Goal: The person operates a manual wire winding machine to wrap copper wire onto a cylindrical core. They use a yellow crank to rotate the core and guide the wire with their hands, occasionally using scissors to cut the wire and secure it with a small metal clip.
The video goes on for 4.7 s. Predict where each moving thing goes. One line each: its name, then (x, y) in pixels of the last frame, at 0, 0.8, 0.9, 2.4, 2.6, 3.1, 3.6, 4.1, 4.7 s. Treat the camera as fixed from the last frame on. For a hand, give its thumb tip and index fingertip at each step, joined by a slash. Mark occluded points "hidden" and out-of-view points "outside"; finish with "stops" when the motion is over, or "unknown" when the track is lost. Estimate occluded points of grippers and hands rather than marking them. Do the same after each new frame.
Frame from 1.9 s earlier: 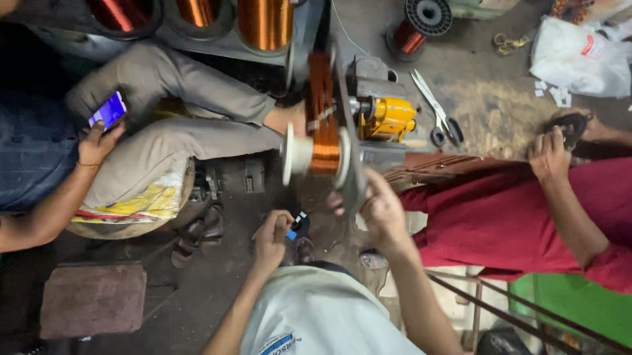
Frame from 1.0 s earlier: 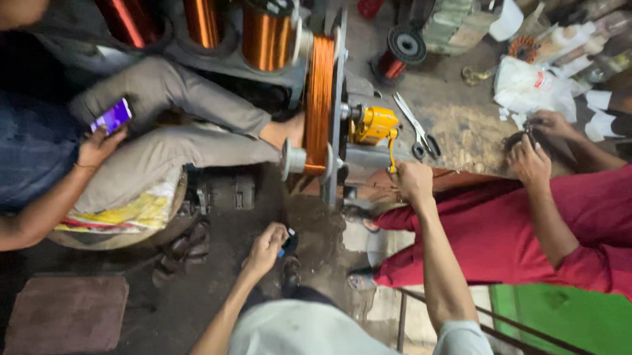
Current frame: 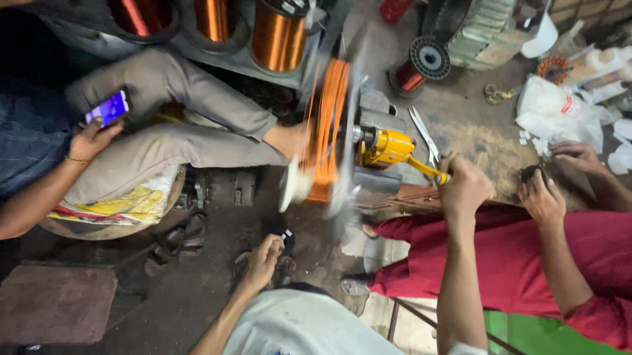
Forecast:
winding frame with copper coil: (327, 128) (331, 114) (342, 106) (333, 111) (334, 116) (339, 103) (341, 113) (344, 104) (336, 107)
yellow crank handle: (427, 170) (417, 140) (409, 147) (413, 169) (432, 166) (417, 146) (437, 162) (417, 151) (433, 122)
left hand: (276, 243)/(280, 246) (277, 247)/(280, 254) (277, 249)/(280, 255) (279, 253)/(282, 260) (279, 253)/(283, 259) (280, 254)/(283, 256) (279, 253)/(282, 256) (278, 256)/(282, 259) (279, 259)/(282, 262)
right hand: (447, 159)/(446, 170) (410, 129)/(414, 128) (404, 138)/(409, 140) (420, 180)/(422, 184) (451, 155)/(449, 171) (413, 133)/(415, 133) (459, 144)/(457, 158) (413, 148)/(414, 150) (442, 109)/(442, 110)

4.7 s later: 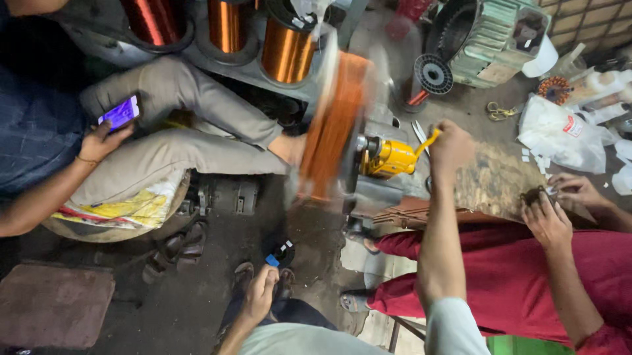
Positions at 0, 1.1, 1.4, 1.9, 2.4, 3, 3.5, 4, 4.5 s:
yellow crank handle: (427, 144) (404, 167) (427, 183) (407, 165) (432, 159) (400, 172) (428, 170) (411, 143) (401, 173)
left hand: (271, 275)/(275, 278) (270, 277)/(273, 281) (272, 274)/(274, 277) (273, 266)/(276, 269) (274, 258)/(278, 262) (275, 254)/(278, 258) stops
right hand: (436, 133)/(436, 133) (403, 175)/(405, 175) (447, 171)/(444, 184) (399, 168)/(403, 168) (449, 140)/(446, 151) (397, 182)/(400, 185) (450, 150)/(450, 168) (413, 135)/(413, 134) (401, 186)/(400, 184)

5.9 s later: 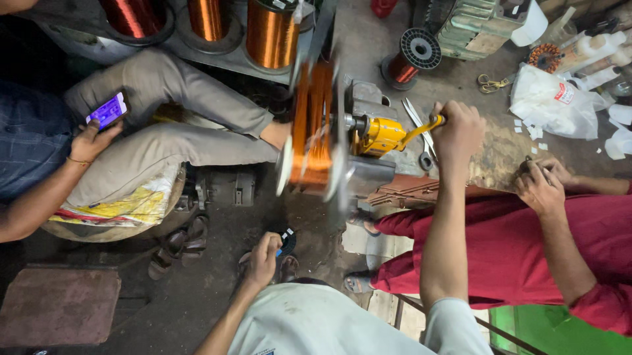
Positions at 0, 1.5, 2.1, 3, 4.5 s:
winding frame with copper coil: (314, 124) (325, 103) (322, 126) (302, 124) (300, 121)
yellow crank handle: (422, 130) (402, 148) (397, 148) (390, 144) (400, 152)
left hand: (274, 239)/(278, 242) (277, 238)/(281, 242) (276, 234)/(280, 239) (269, 244)/(272, 245) (284, 164)/(276, 161)
right hand: (436, 104)/(444, 119) (395, 138)/(403, 138) (394, 148)/(398, 152) (385, 173)/(390, 154) (288, 243)/(282, 235)

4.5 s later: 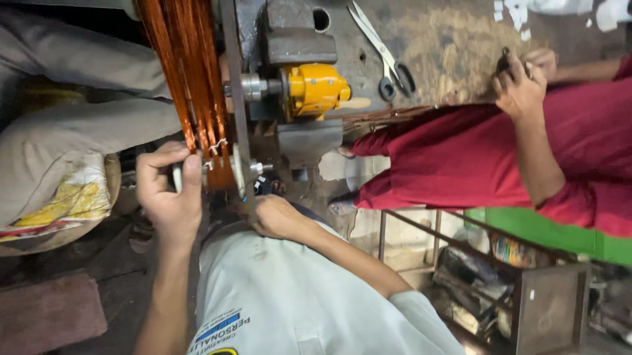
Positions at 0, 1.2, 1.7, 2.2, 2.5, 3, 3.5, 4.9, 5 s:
winding frame with copper coil: (196, 87) (211, 89) (193, 85) (199, 83) stops
white tying string: hidden hidden outside (118, 35) (167, 75) (143, 94) (158, 86) (172, 144) (171, 145)
left hand: (195, 159)/(182, 157) (209, 170)/(199, 168) (196, 167)/(180, 165) (200, 159)/(187, 156) (198, 158)/(186, 154) (198, 160)/(184, 157) (169, 155)/(165, 131) (198, 148)/(182, 143) (191, 148)/(177, 143)
right hand: (250, 222)/(241, 213) outside outside (238, 155)/(205, 147) (195, 154)/(166, 147) (194, 147)/(172, 137) (191, 140)/(173, 129) (192, 150)/(178, 137) (197, 149)/(184, 139)

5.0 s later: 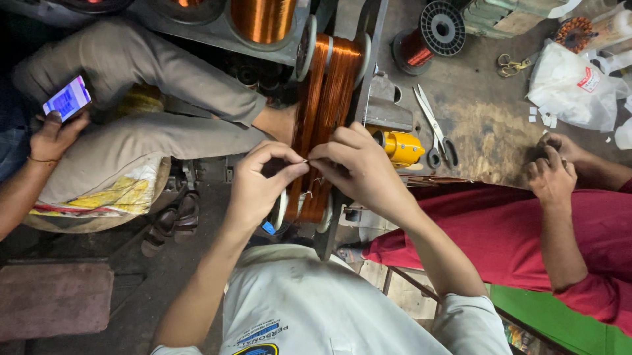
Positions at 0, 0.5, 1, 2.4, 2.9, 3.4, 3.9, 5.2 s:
large black-handled scissors: (436, 129) (436, 129) (436, 129) (436, 129) (436, 129) (436, 129) (436, 129) (434, 143)
white tying string: (308, 161) (338, 147) (306, 161) (317, 160) (316, 169) (313, 162) (306, 165) (340, 150)
left hand: (305, 166)/(297, 159) (295, 168)/(295, 159) (300, 178)/(298, 167) (310, 171)/(307, 157) (310, 176)/(306, 164) (291, 162)/(287, 160) (293, 171)/(287, 169) (277, 189)/(272, 182)
right hand: (318, 168)/(315, 158) (326, 168)/(313, 149) (313, 163)/(311, 153) (324, 167)/(325, 156) (322, 175)/(323, 167) (324, 172)/(324, 166) (327, 192)/(314, 164) (432, 158)/(432, 156)

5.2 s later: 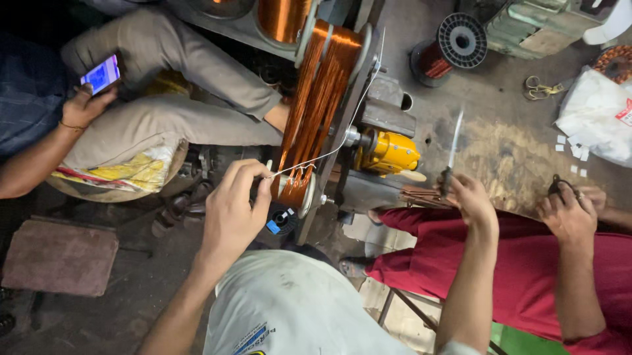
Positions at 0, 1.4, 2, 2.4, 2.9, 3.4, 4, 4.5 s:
winding frame with copper coil: (316, 113) (316, 113) (316, 113) (317, 117) (318, 109) (328, 104) (335, 112) (333, 124)
large black-handled scissors: (451, 160) (301, 250) (449, 237) (441, 147) (444, 139) stops
white tying string: (336, 148) (346, 140) (365, 46) hidden hidden hidden hidden hidden
left hand: (267, 179)/(263, 170) (304, 162)/(307, 149) (377, 111)/(377, 87) (306, 171)/(306, 169) (305, 174)/(304, 171) (317, 176)/(314, 173) (308, 173)/(303, 164) (259, 195)/(273, 171)
right hand: (447, 176)/(449, 174) (299, 310)/(282, 260) (420, 245)/(435, 232) (437, 173)/(447, 167) (442, 167)/(455, 154) (412, 195)/(411, 190) (312, 217)/(327, 200) (316, 231)/(329, 204)

